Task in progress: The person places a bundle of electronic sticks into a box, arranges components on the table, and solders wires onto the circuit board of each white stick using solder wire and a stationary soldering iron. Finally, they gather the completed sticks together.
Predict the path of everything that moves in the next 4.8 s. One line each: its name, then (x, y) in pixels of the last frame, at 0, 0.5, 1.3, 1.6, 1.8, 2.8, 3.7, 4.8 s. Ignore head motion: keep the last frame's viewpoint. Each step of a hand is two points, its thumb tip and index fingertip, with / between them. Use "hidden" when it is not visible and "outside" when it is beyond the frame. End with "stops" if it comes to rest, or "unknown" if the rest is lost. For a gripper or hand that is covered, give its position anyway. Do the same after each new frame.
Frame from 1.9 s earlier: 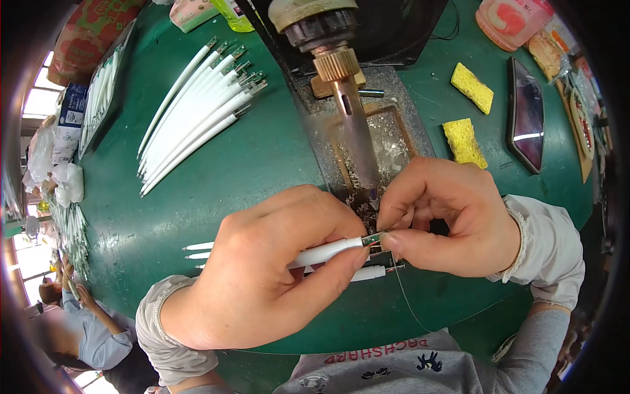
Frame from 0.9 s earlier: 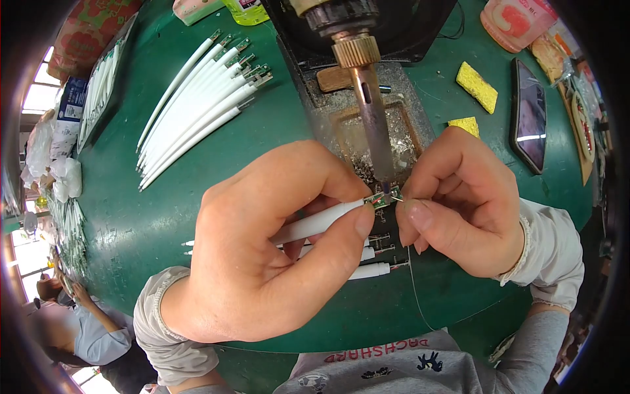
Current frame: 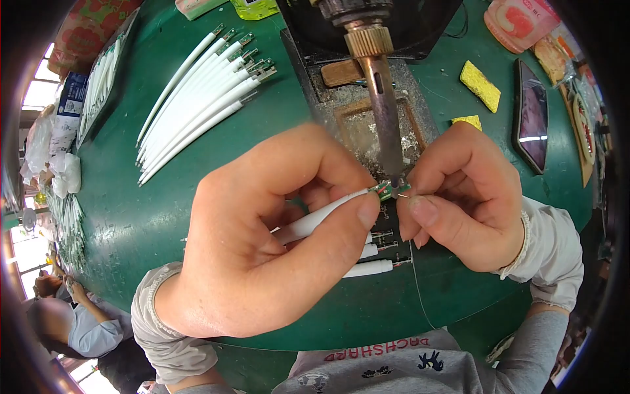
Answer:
white stick with circuit board: (297, 229) (293, 225) (283, 233) (316, 220) stops
thin solder wire: (414, 270) (422, 265) (432, 264) (432, 265) (433, 268) (417, 276) stops
left hand: (360, 224)/(348, 206) (353, 216)/(340, 202) (338, 235)/(350, 216) (305, 185)/(308, 156) (238, 102)/(231, 79) (363, 250)/(361, 225) (361, 263)/(364, 238) (359, 254)/(362, 236)
right hand: (419, 213)/(427, 189) (431, 193)/(434, 174) (425, 197)/(428, 178) (420, 197)/(425, 185) (418, 199)/(427, 186) (411, 242)/(408, 206) (411, 254)/(408, 221) (407, 249)/(406, 212)

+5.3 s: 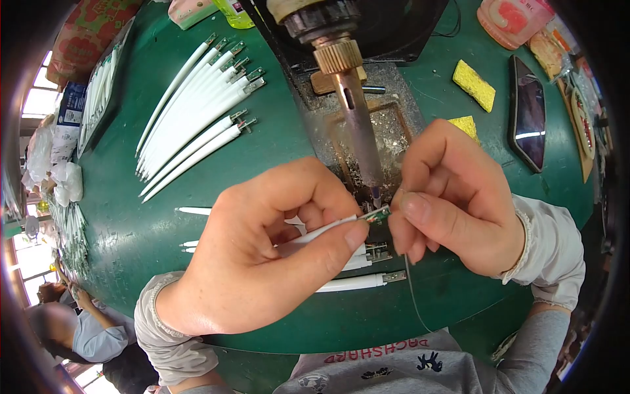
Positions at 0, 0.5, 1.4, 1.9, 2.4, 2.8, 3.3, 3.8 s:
white stick with circuit board: (297, 241) (307, 245) (300, 242) (295, 224) (291, 226) (292, 234) (304, 255) (303, 245)
thin solder wire: (408, 276) (407, 278) (408, 273) (404, 276) (401, 276) (414, 279) (418, 293) (420, 300)
left hand: (347, 244)/(342, 226) (347, 241)/(346, 222) (352, 242)/(345, 225) (356, 221)/(343, 206) (350, 217)/(339, 208) (354, 232)/(339, 225) (349, 253)/(346, 235) (358, 255)/(357, 230)
right hand: (415, 210)/(408, 184) (397, 241)/(394, 205) (415, 205)/(414, 179) (406, 224)/(416, 205) (403, 225)/(413, 204) (411, 235)/(425, 210) (395, 237)/(387, 215) (400, 254)/(400, 237)

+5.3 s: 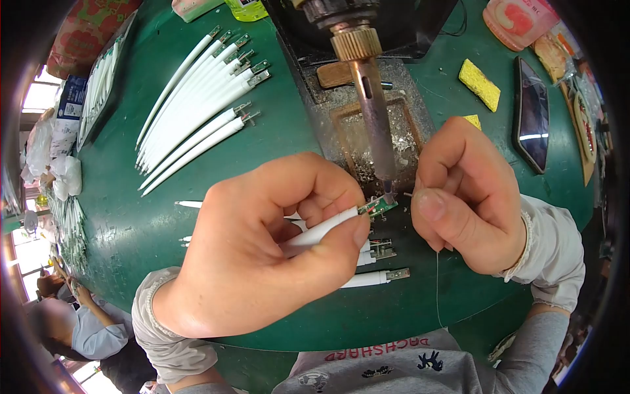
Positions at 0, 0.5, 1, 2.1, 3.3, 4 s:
white stick with circuit board: (300, 241) (305, 237) (306, 223) (323, 264) (199, 231) (199, 231)
white stick with circuit board: (196, 149) (196, 149) (196, 149) (196, 149) (327, 249) (309, 252)
thin solder wire: (437, 272) (424, 272) (422, 275) (435, 278) (413, 280) (412, 282)
left hand: (349, 234)/(341, 212) (356, 231)/(349, 208) (365, 232)/(355, 214) (349, 267)/(358, 247) (336, 251)/(341, 225) (354, 254)/(355, 229)
right hand: (427, 205)/(434, 185) (421, 223)/(426, 196) (426, 222)/(435, 192) (424, 245)/(415, 217) (410, 240)/(400, 219) (404, 246)/(399, 217)

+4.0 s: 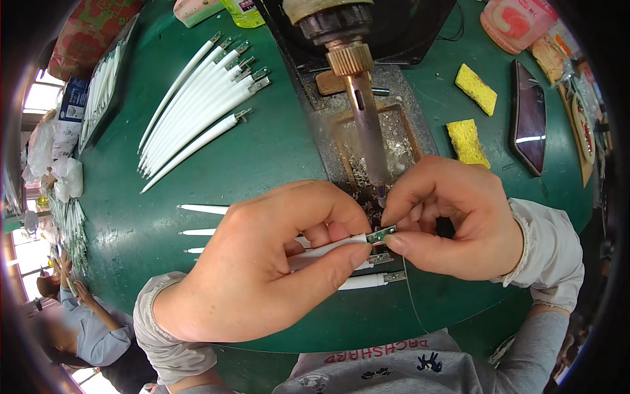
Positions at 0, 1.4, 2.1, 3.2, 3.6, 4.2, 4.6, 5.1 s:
white stick with circuit board: (307, 254) (304, 227) (297, 222) (311, 262) (318, 263) (304, 235) (310, 262) (331, 278)
thin solder wire: (408, 284) (436, 274) (412, 273) (430, 310) (429, 296) (443, 280) (438, 294) (447, 327)
left hand: (352, 257)/(352, 233) (349, 231)/(345, 198) (356, 211)/(351, 184) (366, 265)/(365, 236) (363, 267)/(361, 241) (358, 241)/(351, 223) (357, 255)/(352, 230) (357, 279)/(370, 254)
right hand: (400, 249)/(395, 221) (423, 223)/(430, 198) (416, 208)/(419, 186) (406, 260)/(407, 261) (400, 242)/(401, 238) (419, 251)/(424, 212) (410, 236)/(416, 212) (423, 275)/(407, 268)

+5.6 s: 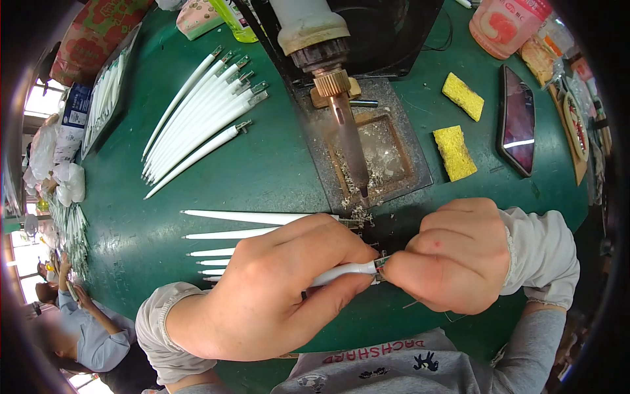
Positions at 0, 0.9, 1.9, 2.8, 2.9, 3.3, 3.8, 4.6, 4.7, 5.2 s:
white stick with circuit board: (320, 278) (304, 267) (289, 228) (296, 243) (296, 242) (292, 233) (301, 242) (289, 241) (293, 242) (305, 242)
thin solder wire: (449, 317) (414, 278) (413, 272) (406, 272) (409, 271) (403, 268) (409, 270) (422, 272) (422, 272) (423, 277)
left hand: (353, 283)/(361, 259) (342, 270)/(337, 248) (330, 222)/(317, 213) (334, 239)/(327, 225) (333, 241)/(326, 227) (336, 229)/(324, 215) (333, 244)/(327, 228) (308, 240)/(310, 224) (310, 244)/(312, 226) (289, 210)/(288, 185)
right hand: (401, 267)/(397, 261) (410, 253)/(405, 228) (403, 235)/(412, 205) (410, 226)/(421, 201) (412, 227)/(423, 199) (401, 219)/(411, 194) (412, 213)/(419, 191) (411, 213)/(416, 193) (409, 213)/(414, 194) (405, 212)/(412, 199)

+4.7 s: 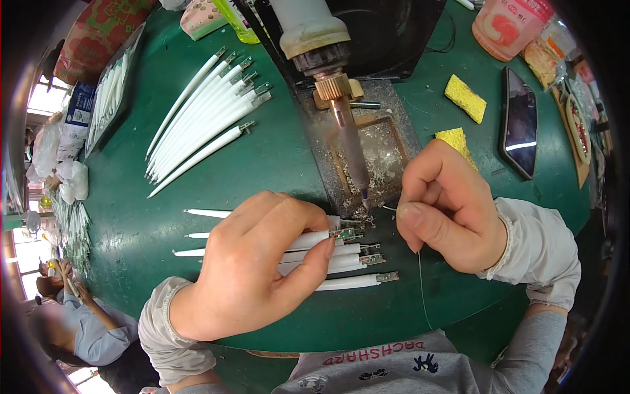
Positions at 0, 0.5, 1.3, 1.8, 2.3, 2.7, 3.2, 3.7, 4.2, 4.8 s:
white stick with circuit board: (200, 155) (200, 155) (314, 252) (304, 256) (313, 254) (308, 252) (297, 238) (313, 238) (320, 244) (312, 245)
thin solder wire: (420, 274) (421, 279) (402, 283) (414, 295) (411, 287) (412, 286) (408, 272) (408, 275) stops
left hand: (310, 244)/(312, 227) (290, 211)/(289, 186) (330, 257)/(332, 232) (342, 256)/(341, 238) (340, 252)/(347, 235) (342, 252)/(340, 231) (330, 230)/(329, 214) (340, 236)/(339, 218) (341, 242)/(347, 226) (348, 246)/(350, 227)
right hand: (408, 215)/(414, 196) (405, 214)/(412, 201) (391, 252)/(385, 225) (389, 242)/(389, 233) (394, 235)/(383, 224) (396, 235)/(387, 228) (399, 228)/(401, 202) (391, 231)/(388, 204) (389, 233)/(390, 215) (387, 236)/(388, 217)

